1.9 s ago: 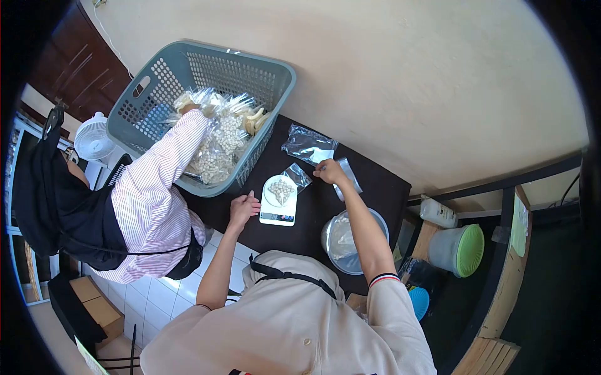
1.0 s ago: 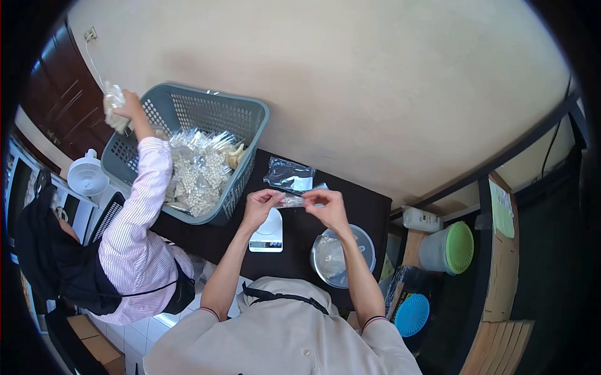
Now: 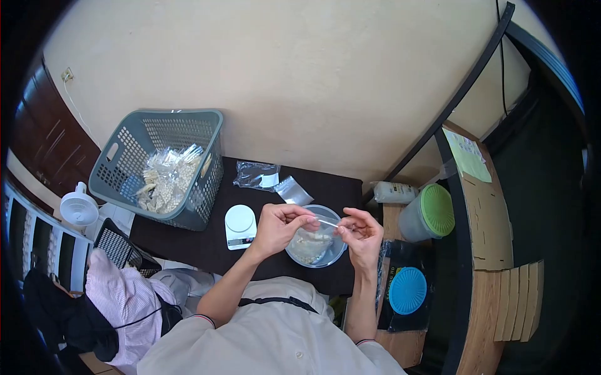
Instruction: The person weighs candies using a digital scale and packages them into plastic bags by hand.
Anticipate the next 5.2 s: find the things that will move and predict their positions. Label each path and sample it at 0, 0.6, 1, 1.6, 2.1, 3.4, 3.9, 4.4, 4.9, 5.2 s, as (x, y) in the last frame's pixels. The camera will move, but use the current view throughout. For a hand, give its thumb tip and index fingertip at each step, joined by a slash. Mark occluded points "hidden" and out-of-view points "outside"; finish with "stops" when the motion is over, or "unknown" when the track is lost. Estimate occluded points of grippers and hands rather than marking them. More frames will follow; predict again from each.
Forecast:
clear zip bag of white candies: (319, 232) (341, 256) (338, 260) (311, 248) (305, 245) (311, 237) (179, 156) hidden hidden hidden
left hand: (311, 217)/(314, 217) (335, 245)/(338, 242) (330, 250)/(332, 250) (308, 238)/(312, 236) (301, 241)/(304, 240) (302, 224)/(305, 223) (178, 161)/(176, 158) (219, 169)/(217, 163) (264, 197)/(260, 192) (272, 203)/(268, 199)
right hand: (337, 229)/(345, 210) (354, 250)/(361, 237) (347, 257)/(356, 235) (321, 245)/(329, 223) (317, 246)/(326, 220) (332, 231)/(339, 212) (327, 195)/(329, 189) (311, 206)/(303, 196) (308, 194)/(308, 189) (311, 205)/(306, 202)

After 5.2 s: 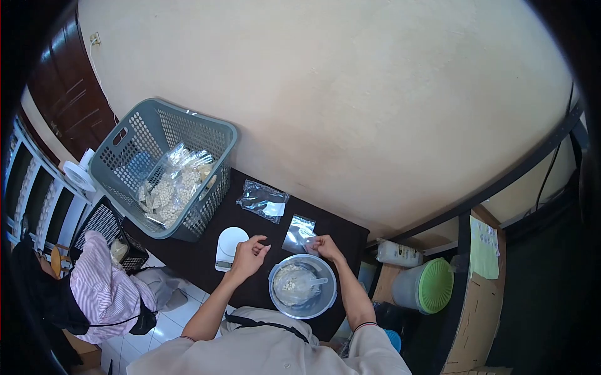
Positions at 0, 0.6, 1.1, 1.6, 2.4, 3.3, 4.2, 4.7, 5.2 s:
clear zip bag of white candies: hidden (325, 232) (331, 260) (316, 281) (325, 294) (330, 284) (341, 296) (323, 302) (313, 323)
left hand: (268, 246)/(265, 239) (270, 249)/(269, 245) (304, 269)/(311, 266) (307, 283)/(310, 284) (309, 303)/(318, 295) (315, 314)/(323, 301) (320, 313)/(320, 308) (317, 317)/(307, 318) (309, 330)/(303, 330)
right hand: (310, 247)/(306, 243) (329, 223)/(323, 231) (339, 263)/(347, 251) (302, 298)/(309, 291) (315, 301)/(318, 298) (322, 305)/(327, 298) (328, 305)/(332, 307) (322, 304)/(326, 305) (315, 329)/(317, 328)

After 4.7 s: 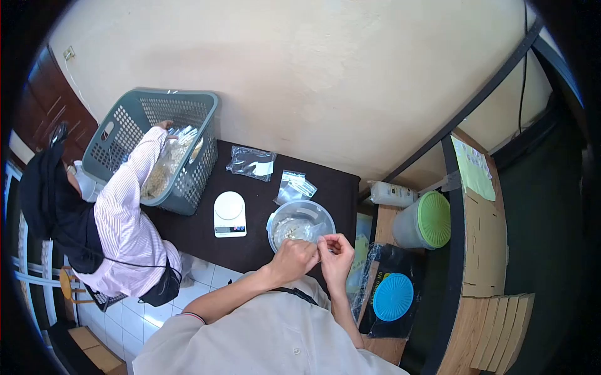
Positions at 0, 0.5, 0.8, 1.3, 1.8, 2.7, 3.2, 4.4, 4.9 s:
clear zip bag of white candies: (321, 234) (315, 260) (320, 272) (310, 275) (291, 257) (271, 251) (284, 259) (284, 223) (316, 235)
small clear plastic scoop: (311, 231) (311, 231) (311, 231) (311, 231) (311, 231) (295, 238) (296, 235) (316, 223) (324, 229)
left hand: (318, 251)/(308, 254) (313, 269)/(307, 270) (316, 295)/(322, 279) (307, 285)/(313, 270) (296, 269)/(289, 256) (276, 270)/(270, 257) (286, 278)/(282, 264) (307, 241)/(299, 218) (320, 235)/(323, 218)
right hand: (321, 238)/(325, 239) (318, 267)/(320, 265) (311, 286)/(310, 276) (306, 282)/(309, 274) (302, 254)/(301, 249) (298, 230)/(298, 232) (300, 227)/(303, 230) (330, 215)/(328, 211) (327, 221)/(330, 224)

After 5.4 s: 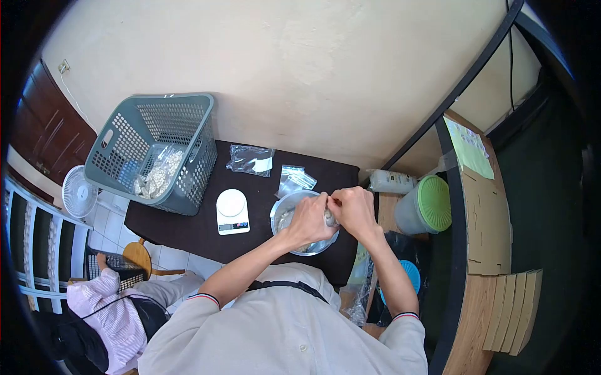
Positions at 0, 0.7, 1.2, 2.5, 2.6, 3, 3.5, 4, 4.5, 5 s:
clear zip bag of white candies: (330, 217) (333, 186) (338, 186) (319, 193) (324, 190) (315, 200) (304, 212) (273, 214) (277, 219) (241, 202)
small clear plastic scoop: (329, 215) (336, 185) (343, 185) (337, 185) (343, 181) (336, 193) (343, 204) (326, 214) (307, 226) (307, 226)
left hand: (336, 226)/(327, 205) (337, 199)/(336, 170) (336, 200)/(340, 174) (306, 172)/(326, 181) (306, 175)/(326, 183) (312, 186)/(323, 192) (301, 193)/(315, 201) (270, 218)/(277, 206) (266, 214)/(277, 210) (222, 230)/(234, 234)
right hand: (331, 198)/(338, 202) (344, 165)/(343, 146) (345, 160)/(341, 148) (351, 168)/(353, 156) (354, 167)/(357, 154) (350, 176)/(353, 165) (359, 191)/(363, 185) (342, 204)/(343, 205) (299, 223)/(295, 211) (253, 192)/(250, 196)

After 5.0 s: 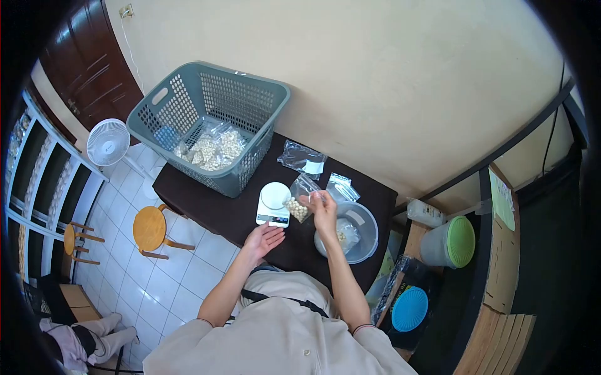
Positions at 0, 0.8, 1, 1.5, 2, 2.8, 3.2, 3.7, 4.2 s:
clear zip bag of white candies: (301, 199) (280, 191) (280, 191) (280, 192) (282, 185) (323, 246) (341, 253) (354, 261) (352, 263)
left hand: (266, 220)/(276, 227) (240, 211)/(244, 222) (242, 209)/(245, 220) (261, 200)/(261, 206) (263, 203)/(262, 205) (309, 231)/(310, 232) (328, 247)/(330, 247) (341, 257)/(344, 256) (341, 256)/(344, 254)
right hand: (317, 193)/(311, 195) (295, 197)/(312, 193) (299, 211)/(313, 206) (298, 190)/(298, 192) (295, 188)/(298, 184) (333, 244)/(347, 229) (342, 258)/(356, 238) (352, 263)/(364, 243) (362, 264)/(374, 248)

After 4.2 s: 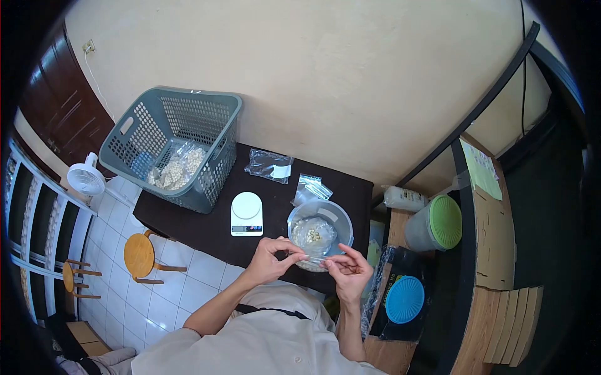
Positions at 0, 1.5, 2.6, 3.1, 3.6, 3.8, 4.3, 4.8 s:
clear zip bag of white candies: (313, 262) (250, 249) hidden hidden hidden hidden hidden hidden
single empty clear zip bag: hidden hidden hidden hidden (324, 189) (324, 187) (297, 192) (310, 222)
left hand: (303, 256)/(305, 254) (255, 249)/(254, 246) (205, 194)/(204, 190) (257, 249)/(253, 244) (259, 250)/(253, 244) (268, 244)/(263, 238) (293, 215)/(293, 203) (293, 224)/(300, 212)
right hand: (328, 262)/(338, 244) (271, 249)/(284, 225) (342, 201)/(346, 198) (317, 199)/(324, 186) (330, 196)/(333, 195) (331, 186)/(330, 192) (307, 208)/(308, 201) (301, 235)/(304, 223)

